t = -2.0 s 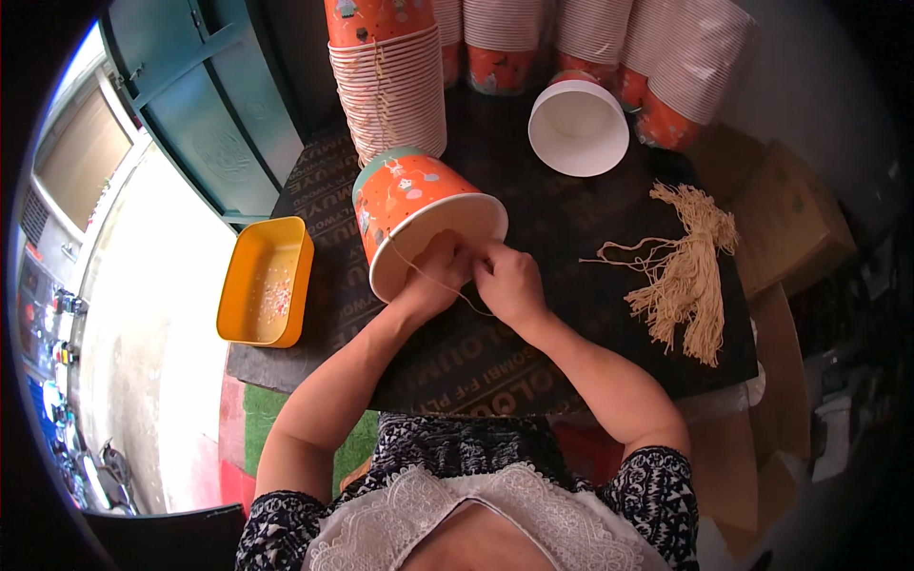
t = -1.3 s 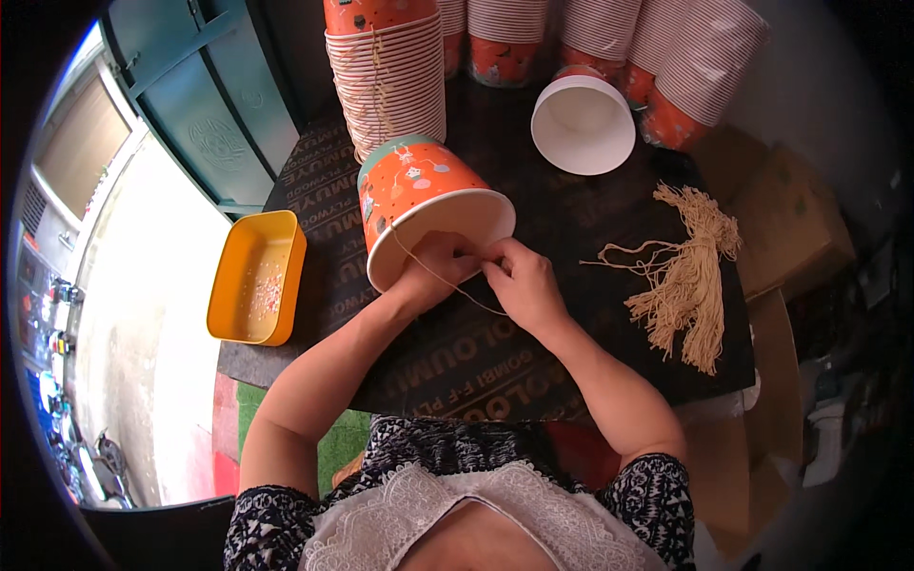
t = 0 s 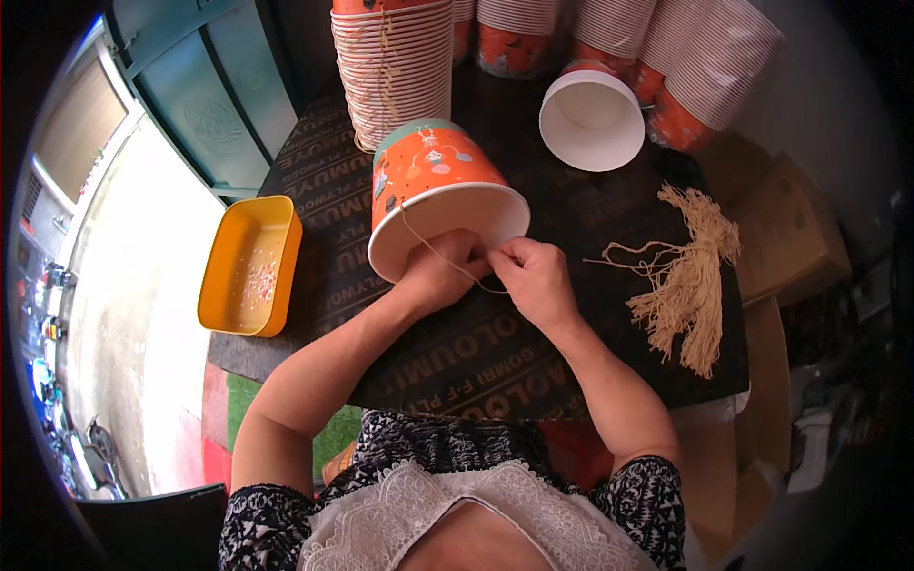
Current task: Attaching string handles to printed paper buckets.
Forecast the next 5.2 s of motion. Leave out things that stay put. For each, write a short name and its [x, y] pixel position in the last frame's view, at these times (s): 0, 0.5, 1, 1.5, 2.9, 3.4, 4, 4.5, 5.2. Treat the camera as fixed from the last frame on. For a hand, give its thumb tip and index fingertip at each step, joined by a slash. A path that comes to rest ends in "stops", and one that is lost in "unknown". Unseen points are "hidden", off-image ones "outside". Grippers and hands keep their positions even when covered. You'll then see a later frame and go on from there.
right hand: [493, 251]/[495, 255] [451, 332]/[433, 316] [503, 250]/[503, 233] [495, 256]/[496, 247] [494, 267]/[491, 261] [496, 254]/[493, 242] [497, 269]/[495, 251] stops

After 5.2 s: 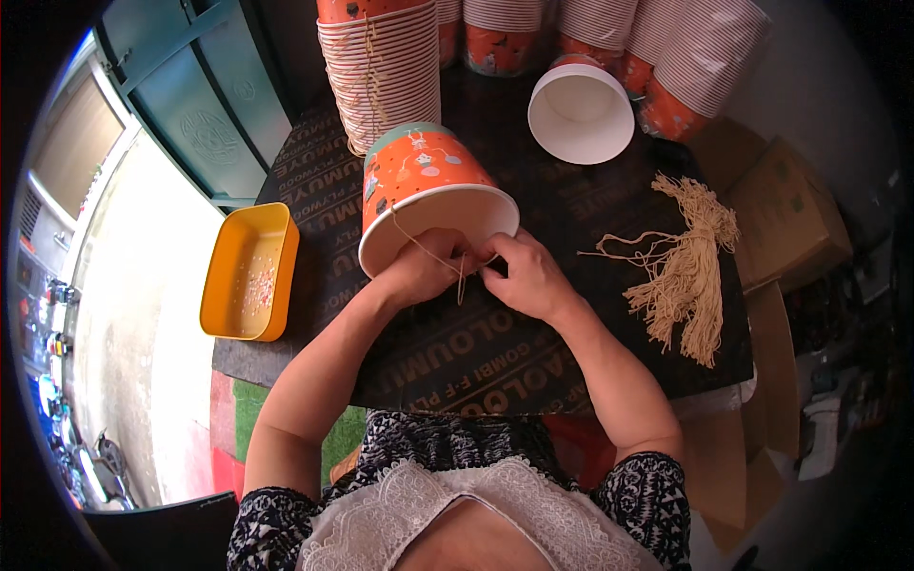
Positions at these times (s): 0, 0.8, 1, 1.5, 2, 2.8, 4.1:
beige string handle: [460, 277] [457, 278] [457, 278] [455, 277] [454, 279] [456, 284] [453, 259]
left hand: [477, 263]/[466, 267] [472, 263]/[469, 266] [471, 264]/[468, 266] [471, 263]/[467, 267] [472, 262]/[465, 266] [470, 266]/[470, 257] [465, 249]/[464, 252]

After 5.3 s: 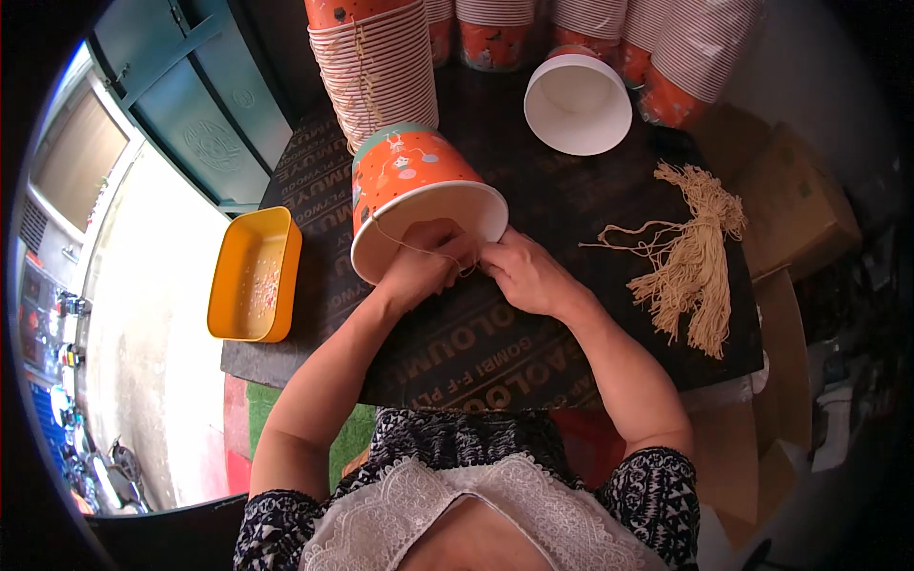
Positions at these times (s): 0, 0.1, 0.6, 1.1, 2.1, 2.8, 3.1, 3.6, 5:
beige string handle: [448, 257] [448, 256] [445, 253] [445, 236] [434, 231] [443, 236] [450, 276] [445, 290] [444, 288]
right hand: [488, 265]/[481, 258] [488, 264]/[479, 257] [466, 274]/[470, 263] [496, 252]/[499, 244] [485, 261]/[480, 252] [491, 244]/[492, 240] [498, 262]/[507, 274] [493, 249]/[495, 234] [479, 254]/[481, 251]

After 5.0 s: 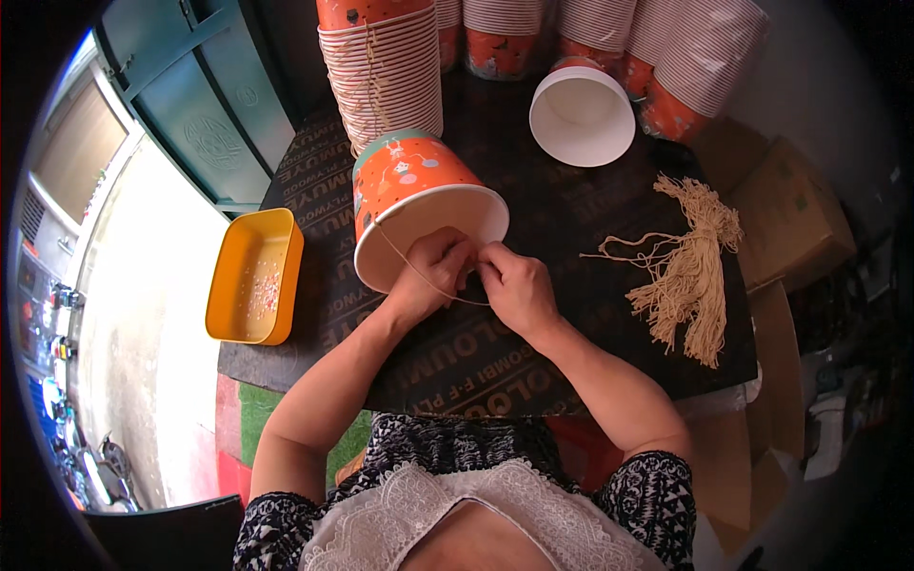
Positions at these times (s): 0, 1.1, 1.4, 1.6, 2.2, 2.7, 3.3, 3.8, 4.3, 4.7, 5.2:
left hand: [469, 245]/[473, 256] [466, 270]/[461, 265] [466, 271]/[461, 266] [468, 271]/[462, 266] [467, 271]/[464, 265] [469, 267]/[464, 263] [472, 265]/[463, 264] [459, 271]/[467, 265] [455, 272]/[464, 266] [469, 276]/[467, 267] [463, 268]/[463, 266]

